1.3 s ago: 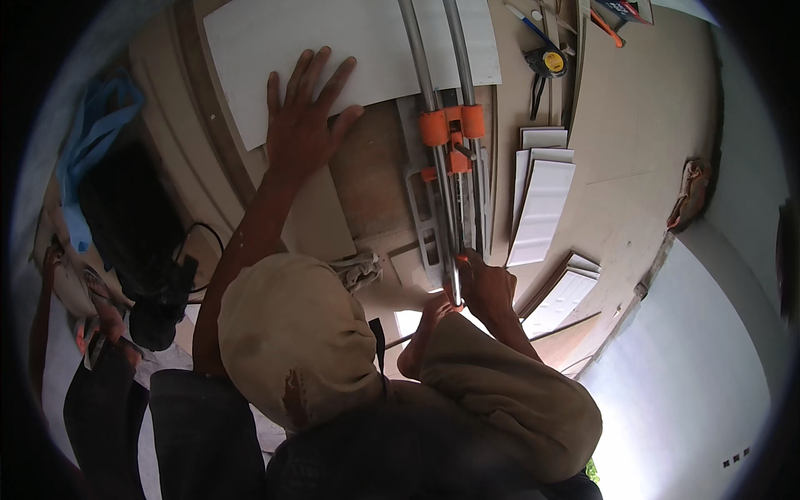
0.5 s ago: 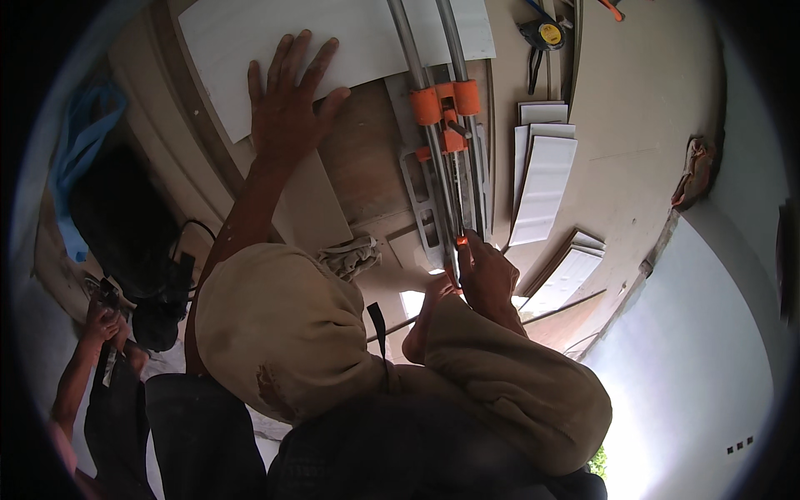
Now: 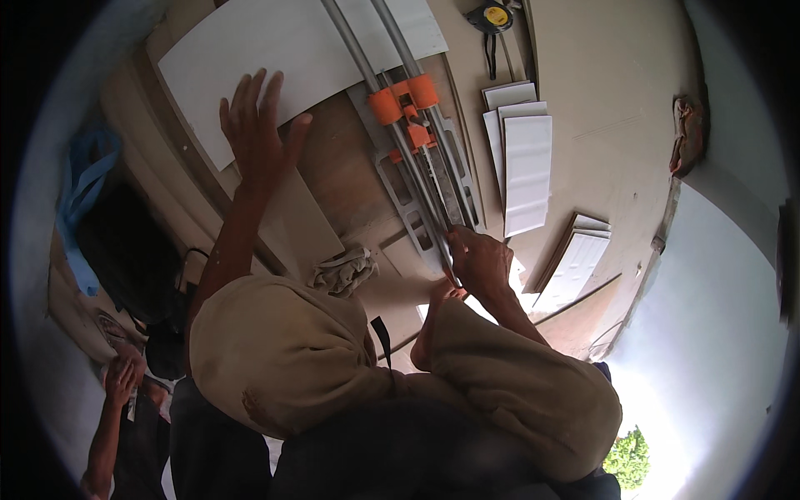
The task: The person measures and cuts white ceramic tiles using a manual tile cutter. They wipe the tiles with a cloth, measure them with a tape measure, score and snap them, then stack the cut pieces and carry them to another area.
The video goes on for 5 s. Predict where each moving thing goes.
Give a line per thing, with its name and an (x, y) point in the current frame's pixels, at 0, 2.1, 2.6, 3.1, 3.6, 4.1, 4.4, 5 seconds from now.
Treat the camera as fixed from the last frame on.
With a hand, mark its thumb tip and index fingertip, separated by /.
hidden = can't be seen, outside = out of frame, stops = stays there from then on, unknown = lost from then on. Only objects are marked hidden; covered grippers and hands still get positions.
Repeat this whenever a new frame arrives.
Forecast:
large white ceramic tile: (290, 56) (276, 56) (267, 69) (266, 77) (274, 79) (270, 68) (268, 56) (276, 47)
tile cutter's orange sliding carriage with lever handle: (419, 135) (417, 107) (430, 95) (441, 74) (461, 71) (464, 83) (437, 98) (407, 97)
left hand: (319, 117)/(302, 81) (322, 134)/(301, 106) (303, 119)/(280, 85) (310, 120)/(281, 86) (314, 119)/(288, 91) (312, 122)/(287, 85) (306, 128)/(283, 91) (299, 123)/(274, 92)
right hand: (457, 237)/(453, 237) (483, 251)/(474, 250) (487, 230)/(489, 246) (488, 209)/(491, 229) (479, 209)/(484, 220) (475, 209)/(486, 222) (460, 214)/(468, 223) (451, 215)/(458, 214)

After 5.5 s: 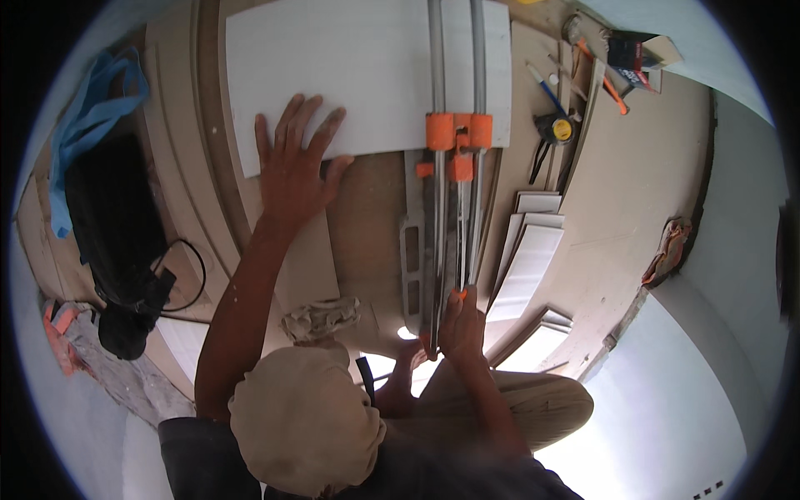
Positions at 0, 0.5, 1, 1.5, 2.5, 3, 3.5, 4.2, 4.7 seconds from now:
large white ceramic tile: (350, 77) (349, 92) (349, 70) (344, 71) (343, 73) (340, 67) (345, 62) (347, 58) (355, 59)
tile cutter's orange sliding carriage with lever handle: (461, 166) (467, 164) (460, 22) outside outside outside outside (450, 212) (450, 212)
right hand: (448, 299)/(454, 292) (445, 302)/(454, 293) (458, 159)/(472, 172) (452, 110)/(467, 127) (465, 105)/(476, 116) (450, 104)/(504, 82) (458, 122)/(475, 133) (468, 281)/(469, 281) (487, 119)/(486, 131)

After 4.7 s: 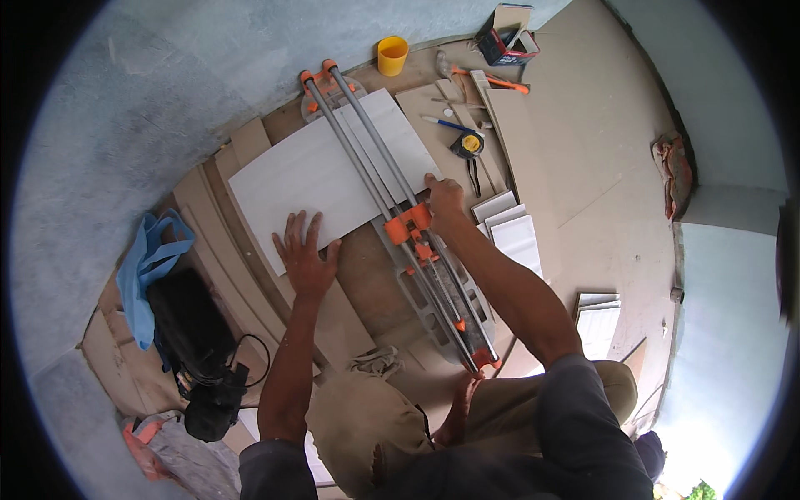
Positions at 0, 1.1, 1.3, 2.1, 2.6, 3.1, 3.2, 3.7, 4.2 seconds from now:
large white ceramic tile: (315, 181) (304, 186) (304, 186) (242, 219) (461, 320) (568, 339) (574, 346) (575, 352) (570, 344)
narrow white tile strip: (398, 141) (515, 271) (513, 269) (521, 284) stops
left hand: (338, 239)/(318, 215) (295, 136)/(279, 128) (296, 123)/(280, 131) (212, 147)/(207, 161) (535, 259)/(491, 247) (601, 335)/(624, 301) (588, 314)/(605, 280) (551, 290)/(549, 270) (455, 368)/(449, 359)
right hand: (425, 174)/(430, 182) (549, 308)/(541, 306) (543, 307)/(541, 308) (539, 334)/(538, 329) (526, 330)/(482, 332) (588, 384)/(571, 372) (590, 390)/(576, 378) (585, 385)/(574, 380) (573, 368)/(566, 369)

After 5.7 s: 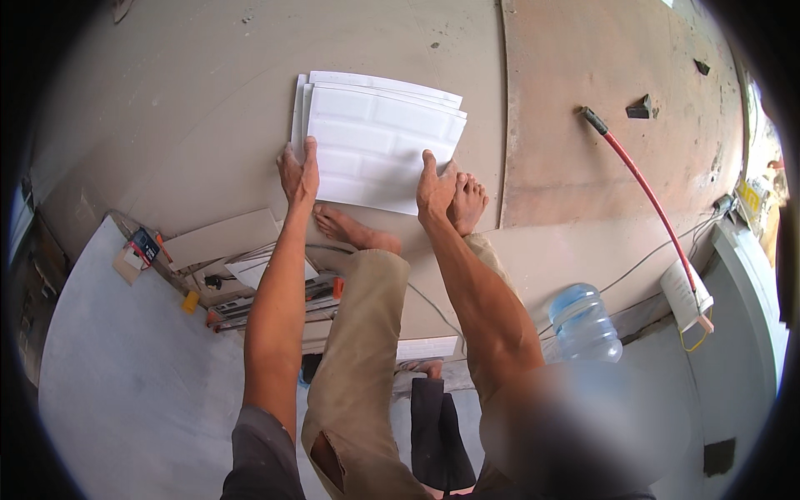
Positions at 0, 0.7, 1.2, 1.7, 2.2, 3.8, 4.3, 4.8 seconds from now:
large white ceramic tile: (381, 150) (360, 149) (361, 148) (363, 146) (351, 249) hidden hidden hidden
stack of white ceramic tiles: (379, 142) (361, 141) (362, 141) (362, 144) (320, 270) hidden hidden hidden
left hand: (311, 137)/(286, 145) (301, 136)/(286, 147) (301, 127)/(289, 153) (281, 120)/(288, 140) (249, 249)/(288, 242) unknown
right hand: (428, 151)/(445, 158) (399, 154)/(431, 156) (409, 143)/(428, 161) (414, 134)/(427, 163) (414, 241)/(464, 208) unknown

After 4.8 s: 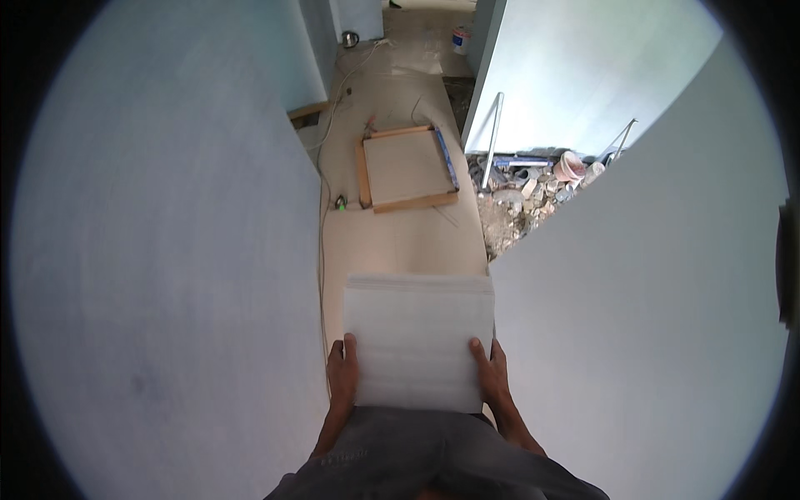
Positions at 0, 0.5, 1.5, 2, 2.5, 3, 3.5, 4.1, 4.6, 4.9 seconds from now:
large white ceramic tile: (416, 346) (409, 177) (349, 87) (370, 52) (412, 23) (441, 19) (471, 30) (502, 53) (505, 81) (510, 102)
stack of white ceramic tiles: (416, 343) (408, 172) (349, 83) (370, 51) (414, 21) (443, 18) (473, 28) (504, 52) (508, 80) (512, 100)
left hand: (348, 334)/(348, 343) (350, 188)/(362, 211) (312, 97)/(319, 113) (340, 53)/(341, 64) (389, 16)/(387, 27) (438, 11)/(430, 20) (472, 22)/(465, 29) (506, 46)/(495, 49) (513, 75)/(500, 73) (516, 95)/(503, 93)
right hand: (473, 340)/(476, 350) (449, 147)/(458, 168) (373, 65)/(384, 80) (388, 42)/(396, 54) (433, 18)/(439, 32) (452, 16)/(451, 28) (477, 27)/(473, 39) (508, 53)/(501, 64) (509, 85)/(501, 92) (515, 104)/(508, 114)

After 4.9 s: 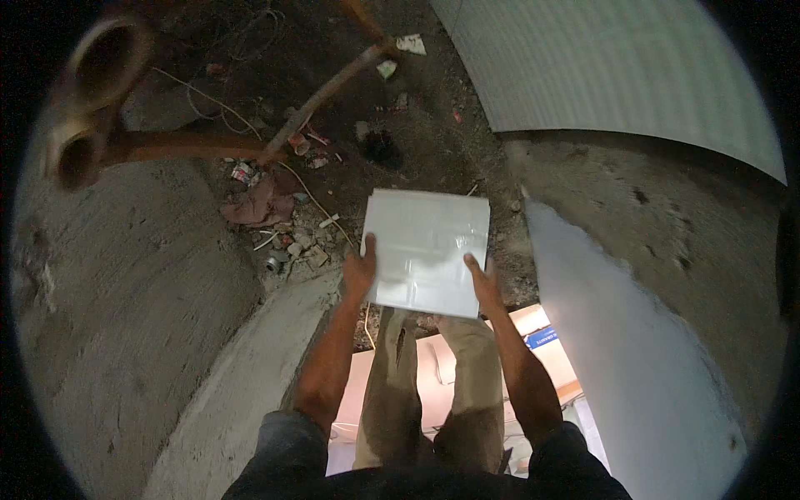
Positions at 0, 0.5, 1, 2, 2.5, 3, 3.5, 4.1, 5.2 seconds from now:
large white ceramic tile: (425, 252) (400, 164) (403, 162) (392, 165) (392, 166) (392, 167) (446, 205) (493, 210) (507, 203)
stack of white ceramic tiles: (425, 251) (406, 153) (412, 148) (415, 153) (415, 149) (410, 137) stops
left hand: (375, 235)/(365, 259) (361, 149)/(353, 164) (368, 153)/(352, 155) (348, 149)/(344, 162) (357, 155)/(340, 158) (357, 160)/(340, 162) (409, 161)/(396, 157) (474, 147)/(459, 141) (497, 138)/(477, 131)
right hand: (466, 255)/(474, 250) (430, 164)/(438, 168) (429, 167)/(443, 178) (419, 170)/(429, 182) (414, 188)/(433, 180) (418, 182)/(434, 186) (463, 241)/(471, 242) (497, 259)/(500, 259) (507, 250)/(512, 249)

